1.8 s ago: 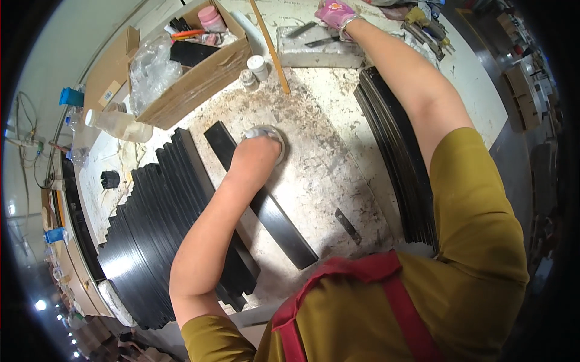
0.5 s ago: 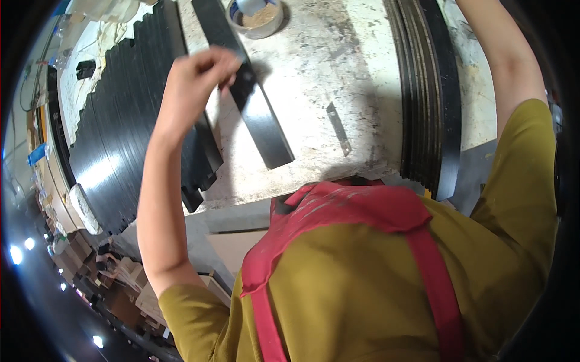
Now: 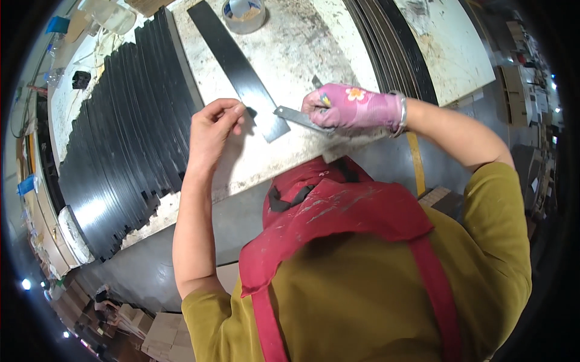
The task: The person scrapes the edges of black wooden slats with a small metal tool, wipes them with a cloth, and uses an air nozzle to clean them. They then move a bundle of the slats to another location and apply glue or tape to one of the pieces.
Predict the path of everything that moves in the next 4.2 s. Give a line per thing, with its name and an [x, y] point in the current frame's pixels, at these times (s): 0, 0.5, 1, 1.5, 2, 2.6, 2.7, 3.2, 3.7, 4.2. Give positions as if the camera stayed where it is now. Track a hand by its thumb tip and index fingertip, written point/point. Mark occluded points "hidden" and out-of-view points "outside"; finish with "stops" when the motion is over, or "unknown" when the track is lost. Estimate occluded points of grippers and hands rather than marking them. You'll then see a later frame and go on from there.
gray metal blade with a hole: [304, 120] [288, 152] [282, 156] [287, 103] [295, 68] stops
stained metal scraper blade: [319, 84] [319, 84] [319, 84] [326, 94] [337, 111] [305, 148] [285, 143] [276, 136] [276, 138] [290, 139]
left hand: [239, 108]/[242, 107] [252, 132]/[253, 130] [257, 144]/[260, 142] [256, 91]/[258, 90] [277, 56]/[275, 58] [245, 126]/[243, 124] [247, 129]/[245, 127] [251, 139]/[249, 135] [253, 141]/[252, 136] [255, 131]/[256, 127]
right hand: [317, 122]/[319, 124] [297, 157]/[293, 157] [293, 157]/[286, 159] [337, 108]/[339, 100] [349, 131]/[351, 116] [330, 144]/[320, 136] [308, 140]/[300, 133] [290, 130]/[285, 124] [288, 133]/[290, 130] [311, 144]/[306, 139]

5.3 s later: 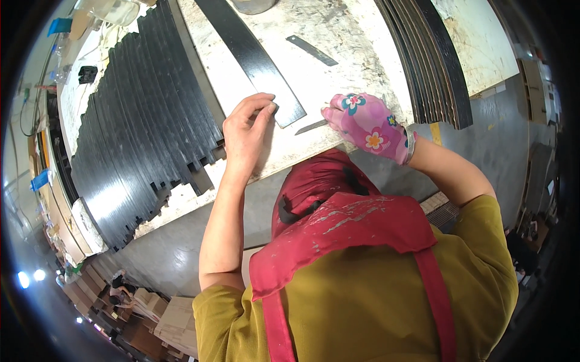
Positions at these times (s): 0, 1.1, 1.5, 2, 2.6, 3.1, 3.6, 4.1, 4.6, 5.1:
stained metal scraper blade: [314, 126] [293, 123] [294, 125] [293, 123] [293, 130] [291, 124] [296, 123] stops
left hand: [269, 108]/[270, 103] [275, 132]/[274, 126] [274, 132]/[275, 126] [272, 132]/[274, 127] [234, 17]/[230, 20] [258, 81]/[270, 71] [261, 139]/[284, 120] [257, 138]/[278, 121] [267, 139]/[261, 106] [293, 129]/[276, 101]
right hand: [337, 125]/[326, 113] [298, 113]/[308, 113] [296, 112]/[314, 114] [295, 109]/[313, 113] [302, 117]/[317, 122] [302, 114]/[306, 114] [306, 115]/[291, 111] [304, 114]/[292, 110] [305, 114]/[299, 112] [313, 116]/[296, 110]

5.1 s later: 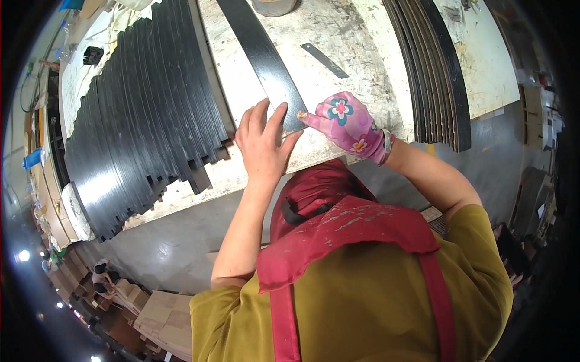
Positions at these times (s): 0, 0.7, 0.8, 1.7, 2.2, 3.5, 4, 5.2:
small white glue bottle: outside outside outside hidden hidden hidden hidden [311, 116]
right hand: [319, 125]/[303, 117] [304, 1]/outside outside [308, 135]/[302, 130] [310, 130]/[297, 124] outside outside [323, 115]/[312, 105]

